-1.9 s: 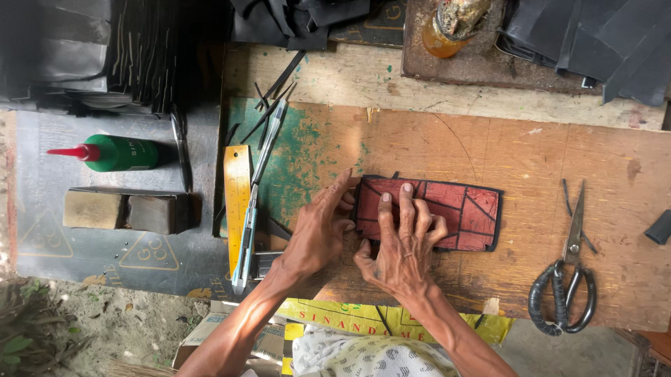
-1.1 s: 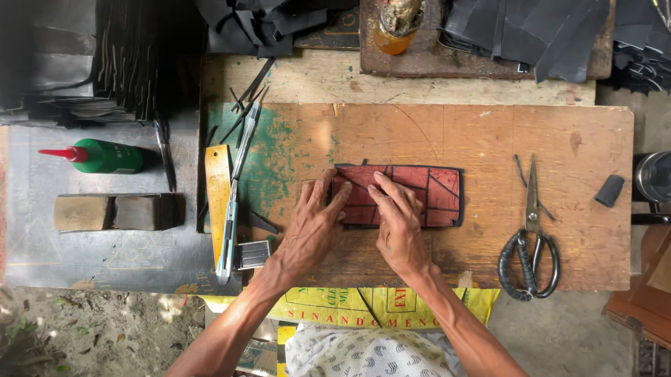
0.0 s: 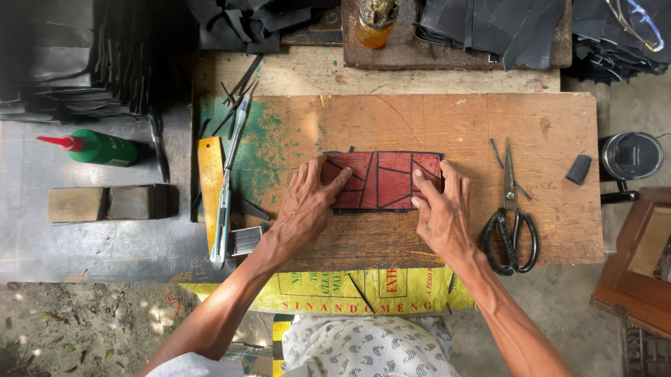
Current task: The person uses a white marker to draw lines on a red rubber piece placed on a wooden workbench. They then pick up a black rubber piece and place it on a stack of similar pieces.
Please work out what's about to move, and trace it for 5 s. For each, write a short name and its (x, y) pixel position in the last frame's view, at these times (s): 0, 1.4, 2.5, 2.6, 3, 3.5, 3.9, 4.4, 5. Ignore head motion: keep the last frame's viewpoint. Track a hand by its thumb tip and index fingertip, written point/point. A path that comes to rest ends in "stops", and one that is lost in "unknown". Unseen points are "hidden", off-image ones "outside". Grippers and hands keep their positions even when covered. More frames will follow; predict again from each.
white marker pen: (237, 130) (233, 120) (456, 199) (454, 205) (458, 200) (471, 195) (455, 185) (456, 178) (454, 183)
left hand: (319, 200)/(347, 168) (232, 134)/(225, 130) (430, 198)/(428, 196) (425, 184)/(424, 190) (428, 192)/(445, 195) (427, 191)/(453, 188) (411, 197)/(411, 175) (413, 189)/(421, 178) (410, 188)/(415, 176)
right hand: (418, 200)/(418, 173) (341, 189)/(368, 152) (341, 189)/(369, 154) (340, 189)/(369, 153) (338, 187)/(368, 151) stops

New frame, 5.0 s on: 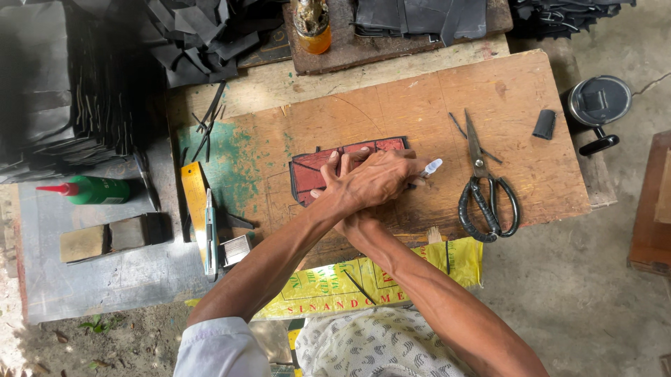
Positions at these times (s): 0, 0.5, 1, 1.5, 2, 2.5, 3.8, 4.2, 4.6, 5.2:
white marker pen: (427, 172) (426, 169) (423, 161) (425, 145) (414, 123) (413, 108) (370, 135) (386, 128) (340, 138) (332, 145)
left hand: (391, 186)/(394, 174) (394, 178)/(406, 168) (409, 173)/(414, 167) (417, 162)/(416, 157) (406, 140)/(409, 136) (403, 126)/(406, 124) (360, 150)/(366, 138) (365, 141)/(372, 139) (345, 150)/(351, 149) (337, 153)/(342, 146)
right hand: (317, 193)/(340, 155) (314, 195)/(339, 154) (315, 195)/(337, 158) (315, 194)/(332, 158) (321, 194)/(333, 164) (329, 194)/(335, 169) (324, 203)/(340, 180) (326, 205)/(340, 178) (324, 204)/(337, 169) (327, 203)/(341, 165)

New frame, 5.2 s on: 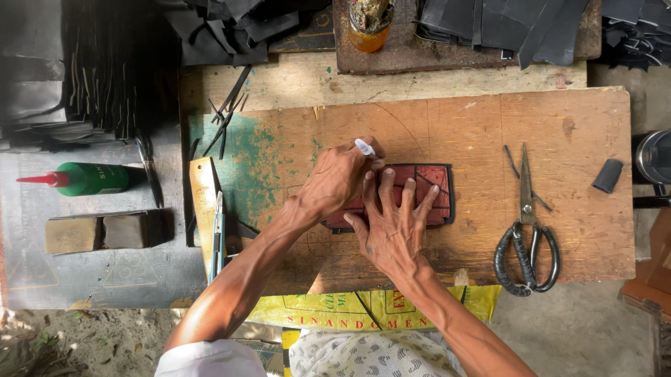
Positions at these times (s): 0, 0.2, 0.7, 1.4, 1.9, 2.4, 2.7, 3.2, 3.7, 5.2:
white marker pen: (367, 151) (379, 157) (287, 147) (283, 159) (299, 161) (336, 160) (330, 160) (319, 158) (324, 157) (292, 160)
left hand: (372, 162)/(379, 154) (369, 171)/(369, 161) (316, 159)/(322, 156) (307, 178)/(309, 160) (314, 176)/(312, 161) (329, 173)/(332, 165) (323, 175)/(329, 163) (330, 170)/(334, 158) (337, 168)/(337, 158) (317, 169)/(314, 158)
right hand: (349, 215)/(372, 174) (349, 217)/(373, 180) (351, 219)/(372, 177) (349, 223)/(354, 180) stops

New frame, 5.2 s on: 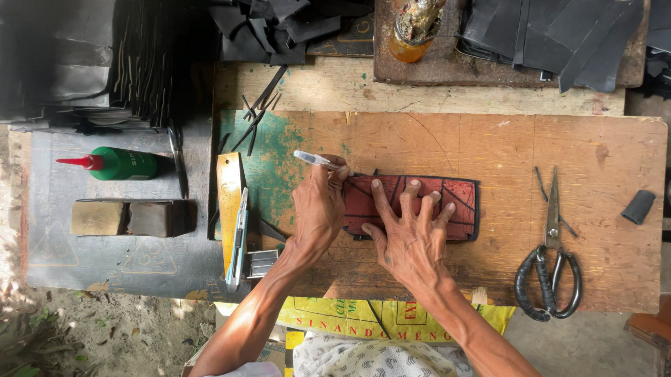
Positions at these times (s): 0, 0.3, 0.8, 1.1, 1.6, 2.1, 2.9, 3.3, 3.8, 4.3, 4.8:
white marker pen: (317, 160) (314, 160) (312, 163) (353, 164) (351, 162) (353, 161) (376, 157) (385, 150) (379, 145) (396, 150) (324, 138)
left hand: (340, 171)/(339, 160) (338, 172)/(338, 162) (333, 178)/(334, 164) (354, 178)/(361, 167) (357, 175)/(363, 163) (363, 173)/(366, 164) (376, 176)/(378, 163) (367, 168)/(377, 158) (373, 173)/(378, 155) (383, 164)/(393, 153) (345, 152)/(351, 146)

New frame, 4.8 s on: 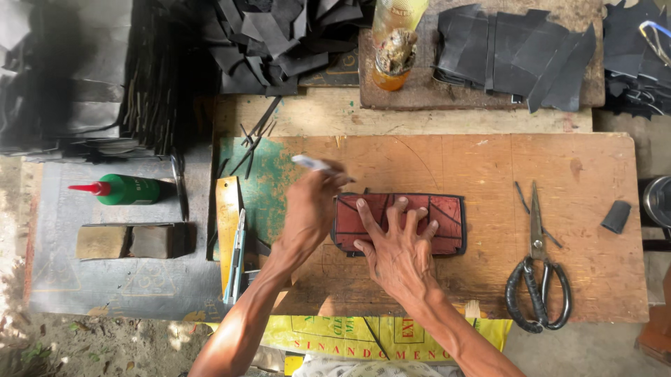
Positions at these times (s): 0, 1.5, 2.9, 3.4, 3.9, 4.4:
white marker pen: (316, 165) (340, 176) (426, 159) (451, 164) (311, 158) (300, 183)
left hand: (335, 177)/(340, 172) (352, 190)/(353, 181) (421, 183)/(431, 169) (454, 181)/(457, 174) (333, 174)/(337, 167) (322, 189)/(323, 182)
right hand: (359, 242)/(363, 201) (361, 244)/(364, 202) (360, 236)/(369, 206) (363, 232)/(374, 198) (365, 237)/(377, 196) (360, 237)/(356, 196)

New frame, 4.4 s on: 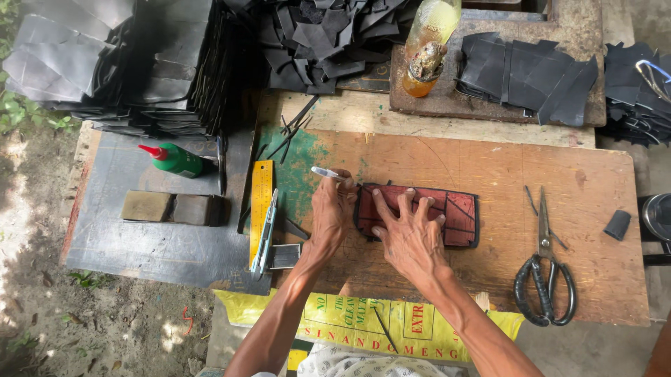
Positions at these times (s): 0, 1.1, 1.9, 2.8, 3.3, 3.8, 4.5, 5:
white marker pen: (330, 175) (344, 212) (353, 177) (346, 212) (339, 220) (340, 222) (343, 218) (344, 225)
left hand: (349, 182)/(350, 176) (349, 228)/(350, 214) (354, 191)/(353, 187) (354, 217)/(354, 211) (349, 234)/(350, 221) (353, 235)/(354, 223) (353, 231)/(354, 220) (355, 235)/(357, 227)

